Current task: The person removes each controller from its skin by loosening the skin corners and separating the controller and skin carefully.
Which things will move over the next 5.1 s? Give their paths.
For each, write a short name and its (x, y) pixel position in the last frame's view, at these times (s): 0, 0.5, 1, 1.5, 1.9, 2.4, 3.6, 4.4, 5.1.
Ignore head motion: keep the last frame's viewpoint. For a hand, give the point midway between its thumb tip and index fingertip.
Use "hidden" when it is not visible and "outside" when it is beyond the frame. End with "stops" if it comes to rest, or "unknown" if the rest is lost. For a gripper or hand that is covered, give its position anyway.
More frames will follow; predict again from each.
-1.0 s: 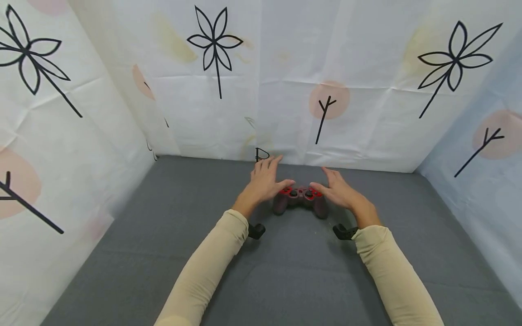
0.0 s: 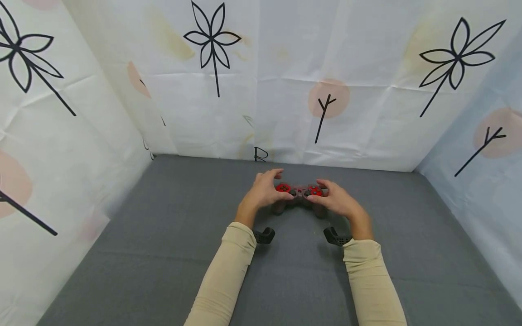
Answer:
red game controller: (299, 193) (299, 193) (299, 192) (300, 193) (300, 185) (296, 178) (299, 185) stops
gray silicone controller skin: (299, 198) (299, 198) (299, 198) (300, 198) (300, 189) (296, 182) (300, 190) stops
left hand: (287, 182) (285, 188) (285, 190) (286, 189) (285, 179) (283, 169) (296, 179) (295, 182) (294, 185)

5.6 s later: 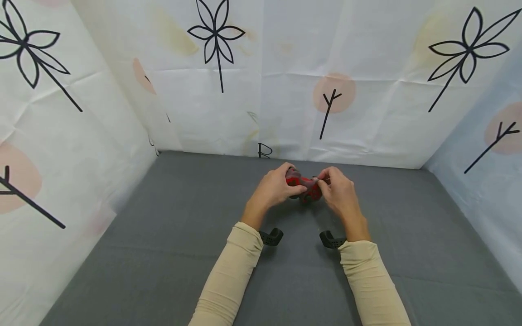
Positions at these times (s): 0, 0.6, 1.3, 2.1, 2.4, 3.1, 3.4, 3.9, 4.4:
red game controller: (304, 186) (304, 186) (304, 188) (305, 189) (304, 188) (301, 185) (300, 185) (296, 184) (291, 184)
left hand: (299, 179) (300, 179) (301, 183) (302, 186) (300, 182) (297, 180) (296, 180) (290, 181) (286, 180)

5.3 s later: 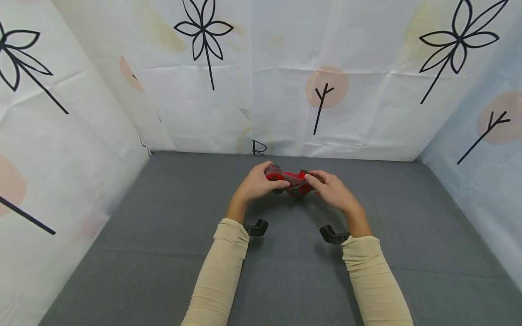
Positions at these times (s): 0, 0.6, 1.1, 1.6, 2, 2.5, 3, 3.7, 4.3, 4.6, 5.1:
red game controller: (290, 180) (296, 179) (308, 183) (311, 189) (313, 188) (310, 189) (308, 190) (314, 185) (319, 177) (319, 176) (322, 173)
gray silicone controller skin: (291, 184) (296, 184) (308, 186) (312, 192) (314, 191) (312, 192) (311, 193) (316, 187) (320, 181) stops
left hand: (283, 179) (290, 177) (301, 183) (305, 187) (305, 184) (302, 182) (296, 181) (294, 173) (295, 169) (295, 172) (293, 174)
right hand: (306, 175) (303, 173) (315, 173) (319, 177) (322, 176) (319, 177) (315, 181) (322, 176) (331, 166) (333, 166) (340, 167)

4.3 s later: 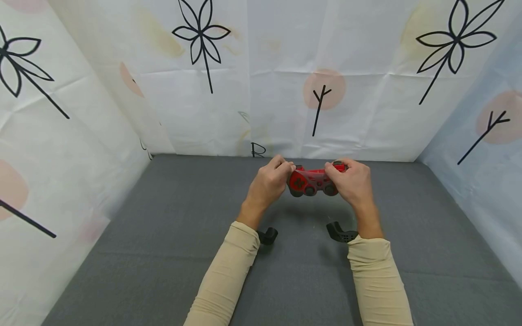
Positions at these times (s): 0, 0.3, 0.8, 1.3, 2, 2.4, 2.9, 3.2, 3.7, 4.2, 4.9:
red game controller: (316, 178) (317, 178) (320, 174) (324, 174) (317, 174) (311, 175) (295, 162) (293, 162) (293, 160) (287, 157) (292, 161)
gray silicone controller skin: (317, 183) (317, 182) (319, 180) (322, 179) (316, 179) (310, 180) (297, 167) (295, 168) (295, 165) (290, 163) (294, 167)
left hand: (292, 171) (293, 174) (291, 176) (295, 176) (306, 173) (306, 173) (289, 162) (285, 161) (285, 158) (279, 154) (284, 157)
right hand: (329, 167) (330, 167) (338, 169) (345, 170) (330, 167) (324, 163) (320, 153) (318, 158) (324, 156) (321, 157) (319, 155)

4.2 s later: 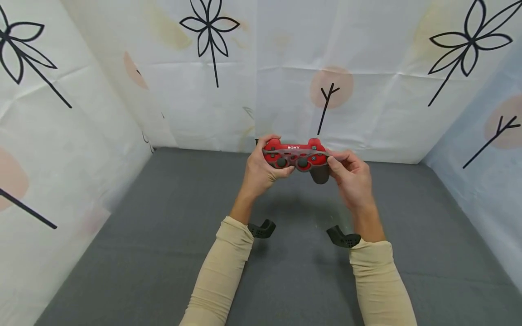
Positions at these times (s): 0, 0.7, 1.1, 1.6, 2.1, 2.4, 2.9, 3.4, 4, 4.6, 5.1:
red game controller: (294, 155) (299, 159) (299, 161) (301, 164) (302, 168) (302, 166) (303, 169) (304, 169) (296, 160) (289, 152) (288, 151)
gray silicone controller skin: (298, 161) (301, 165) (301, 168) (301, 171) (301, 176) (301, 173) (301, 177) (302, 177) (293, 168) (289, 160) (290, 159)
left hand: (286, 152) (291, 156) (293, 157) (297, 161) (298, 165) (298, 163) (300, 166) (300, 167) (289, 155) (282, 147) (282, 148)
right hand: (329, 156) (327, 155) (315, 166) (317, 170) (316, 175) (317, 175) (315, 181) (315, 183) (304, 178) (298, 176) (298, 174)

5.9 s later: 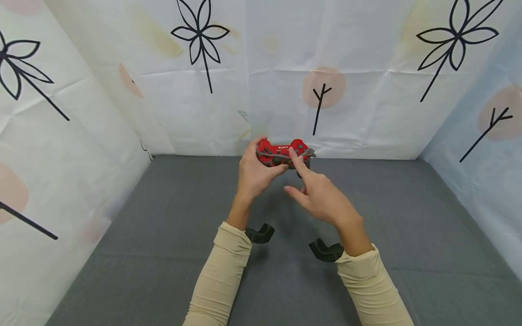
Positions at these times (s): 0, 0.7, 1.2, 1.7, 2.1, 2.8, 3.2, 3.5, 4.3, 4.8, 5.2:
red game controller: (283, 152) (290, 155) (302, 164) (309, 163) (316, 162) (317, 171) (320, 169) (319, 172) (317, 174) (316, 171) (317, 163)
gray silicone controller skin: (284, 159) (294, 164) (299, 172) (305, 171) (312, 170) (313, 181) (315, 179) (313, 181) (315, 182) (314, 179) (315, 173)
left hand: (275, 150) (283, 151) (293, 158) (297, 159) (305, 168) (308, 179) (311, 175) (309, 176) (308, 186) (306, 183) (305, 175)
right hand: (286, 171) (324, 150) (317, 152) (325, 150) (333, 148) (329, 154) (332, 153) (330, 154) (327, 156) (329, 153) (333, 147)

